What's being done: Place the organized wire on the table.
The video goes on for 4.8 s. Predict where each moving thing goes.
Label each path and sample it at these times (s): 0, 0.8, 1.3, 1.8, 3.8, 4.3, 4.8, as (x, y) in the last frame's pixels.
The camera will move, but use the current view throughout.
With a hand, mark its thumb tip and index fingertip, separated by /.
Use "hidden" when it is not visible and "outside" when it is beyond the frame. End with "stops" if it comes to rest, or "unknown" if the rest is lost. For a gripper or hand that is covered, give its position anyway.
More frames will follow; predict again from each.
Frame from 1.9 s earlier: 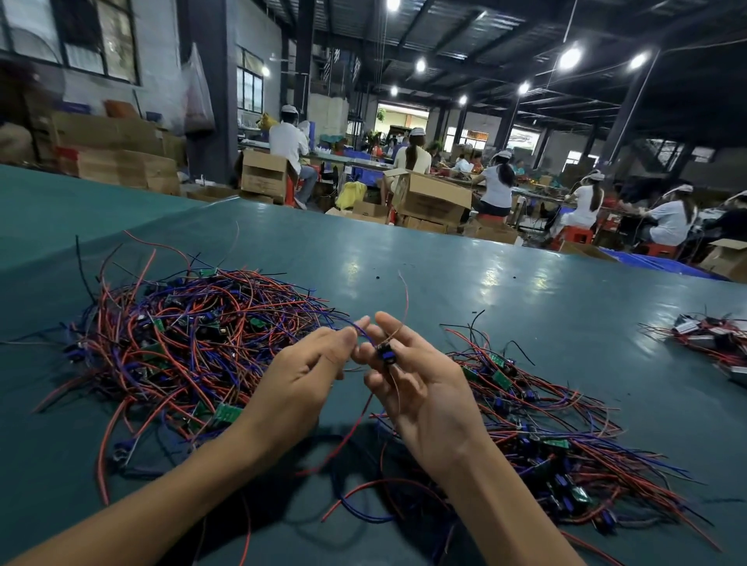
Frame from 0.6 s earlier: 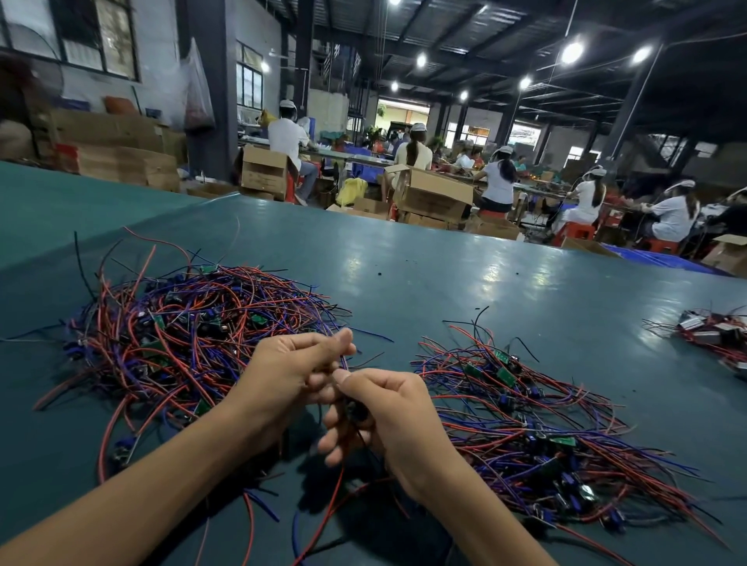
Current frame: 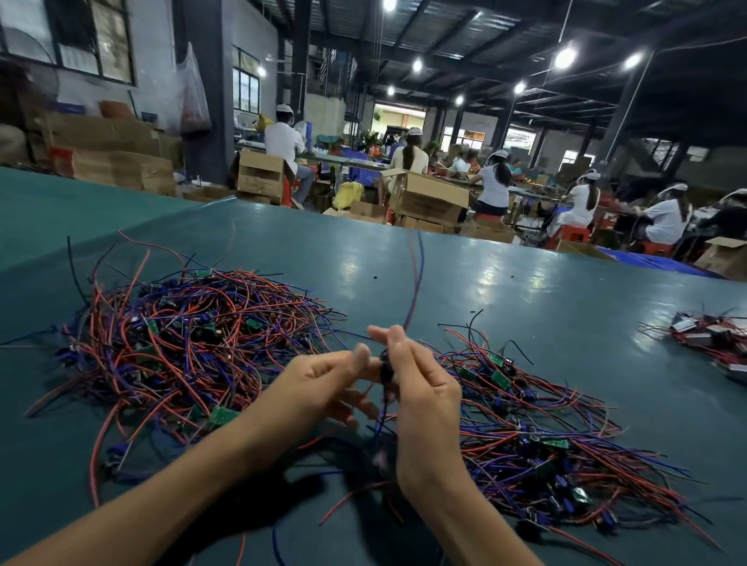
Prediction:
small circuit board with colored wires: (386, 369) (397, 347) (437, 327) (428, 335) hidden hidden hidden
small circuit board with colored wires: (223, 415) (223, 415) (223, 415) (223, 415) (223, 415) (214, 422) (293, 293)
left hand: (369, 350)/(389, 367) (370, 370)/(377, 395) (362, 372)/(370, 393) (316, 325)/(314, 339) (393, 417)/(392, 397) unknown
right hand: (391, 334)/(364, 335) (385, 335)/(373, 346) (407, 330)/(401, 352) (438, 314)/(407, 318) (438, 273)/(412, 276) (220, 421)/(222, 407) (302, 294)/(300, 305)

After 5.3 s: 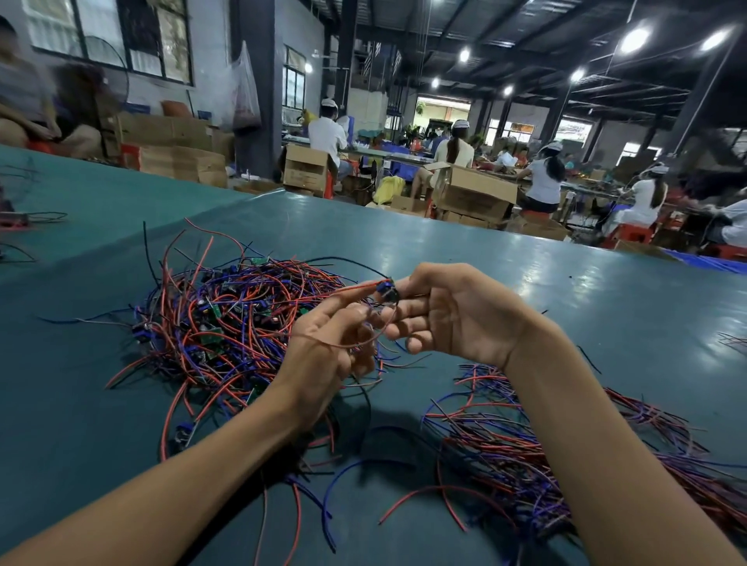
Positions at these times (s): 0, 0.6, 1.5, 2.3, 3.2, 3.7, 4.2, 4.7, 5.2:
small circuit board with colored wires: (386, 292) (580, 322) hidden hidden hidden hidden hidden hidden hidden
small circuit board with colored wires: hidden hidden (368, 329) (434, 237) hidden hidden hidden hidden hidden
small circuit board with colored wires: hidden hidden hidden hidden hidden hidden (333, 282) (365, 310) (385, 323)
left hand: (369, 310)/(384, 288) (402, 376)/(411, 369) (412, 406)/(403, 403) (417, 404)/(430, 394) (416, 406)/(413, 406) unknown
right hand: (398, 291)/(377, 299) (586, 334)/(584, 330) (367, 326)/(361, 323) (447, 247)/(436, 257) (359, 253)/(344, 246) (319, 315)/(314, 307) (333, 279)/(333, 286) (436, 305)/(434, 304) (376, 334)/(393, 352)

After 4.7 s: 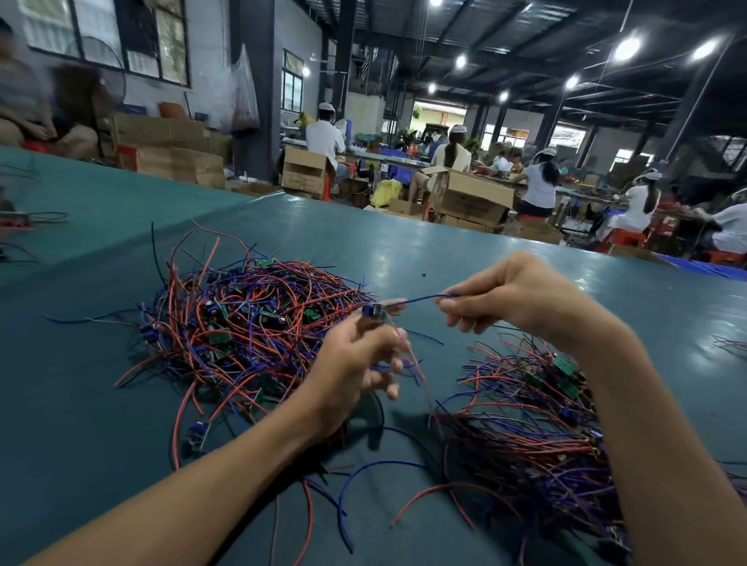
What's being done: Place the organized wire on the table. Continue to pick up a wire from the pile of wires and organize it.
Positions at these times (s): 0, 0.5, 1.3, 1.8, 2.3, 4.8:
small circuit board with colored wires: (373, 312) (394, 324) (394, 313) (392, 321) (371, 317) hidden
left hand: (407, 335)/(408, 312) (384, 311)/(392, 316) (386, 297)/(407, 309) (399, 302)/(421, 336) (357, 288)/(379, 309) (462, 433)/(460, 431)
right hand: (444, 307)/(442, 306) (385, 335)/(401, 353) (396, 304)/(386, 344) (384, 316)/(369, 352) (380, 329)/(378, 357) (557, 303)/(533, 290)

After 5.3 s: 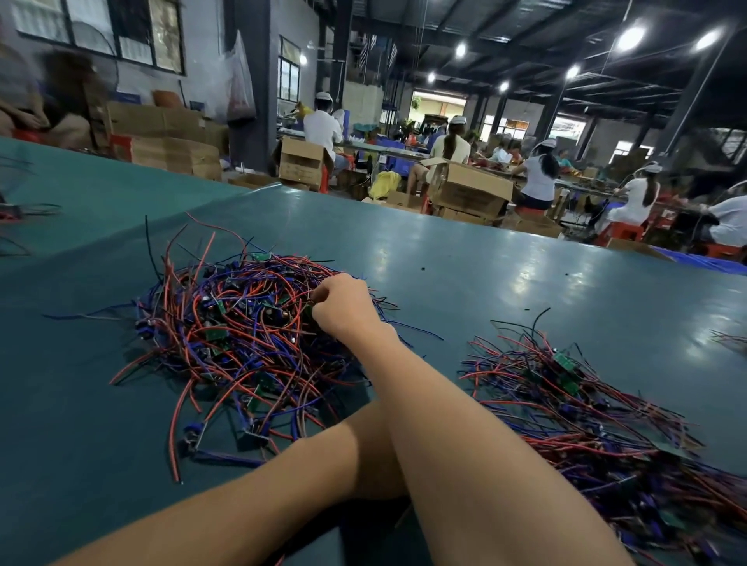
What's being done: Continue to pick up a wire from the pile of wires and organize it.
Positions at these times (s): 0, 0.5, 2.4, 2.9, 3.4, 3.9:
small circuit board with colored wires: (313, 310) (351, 276) hidden hidden hidden hidden
right hand: (321, 310)/(313, 308) (349, 267)/(347, 274) unknown

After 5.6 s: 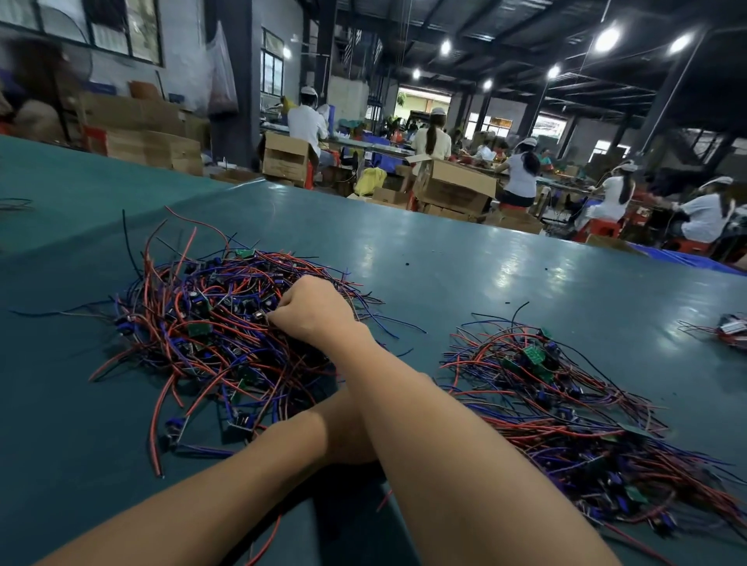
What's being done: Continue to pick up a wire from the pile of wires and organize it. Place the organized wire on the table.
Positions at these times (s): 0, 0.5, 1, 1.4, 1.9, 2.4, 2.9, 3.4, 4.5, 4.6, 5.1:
small circuit board with colored wires: (259, 316) (253, 318) (320, 223) (447, 295) (432, 347) (413, 340) (398, 379) (381, 390) (382, 322) (386, 321) (379, 318)
right hand: (270, 311)/(286, 325) (253, 306)/(272, 306) (315, 208)/(319, 218) (452, 286)/(440, 301) (434, 340)/(426, 351) (412, 357)/(395, 350) (394, 378)/(394, 390) (375, 396)/(378, 406) (367, 413)/(377, 445) (375, 414)/(401, 452) (447, 351)/(419, 409)

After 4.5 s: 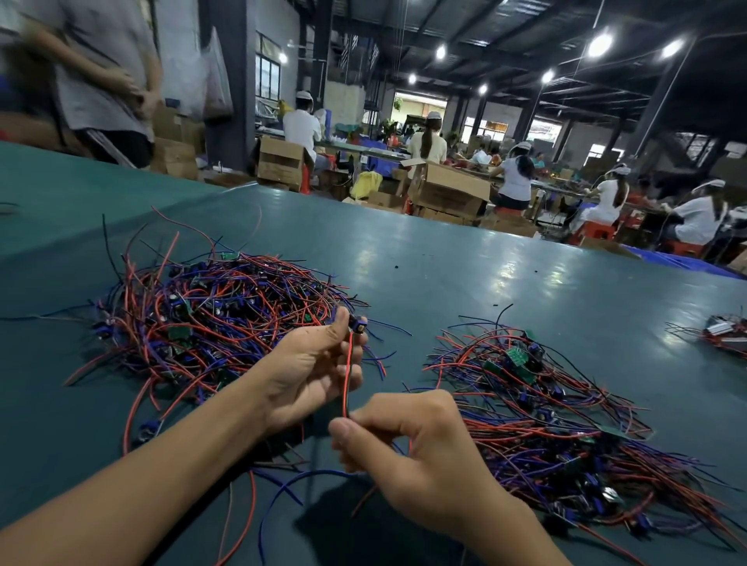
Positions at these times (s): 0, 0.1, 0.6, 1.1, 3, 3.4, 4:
left hand: (353, 310)/(370, 338) (355, 311)/(377, 331) (364, 327)/(401, 317) (369, 308)/(388, 316) unknown
right hand: (338, 416)/(349, 449) (344, 417)/(373, 455) (416, 353)/(392, 412) (399, 354)/(388, 401) unknown

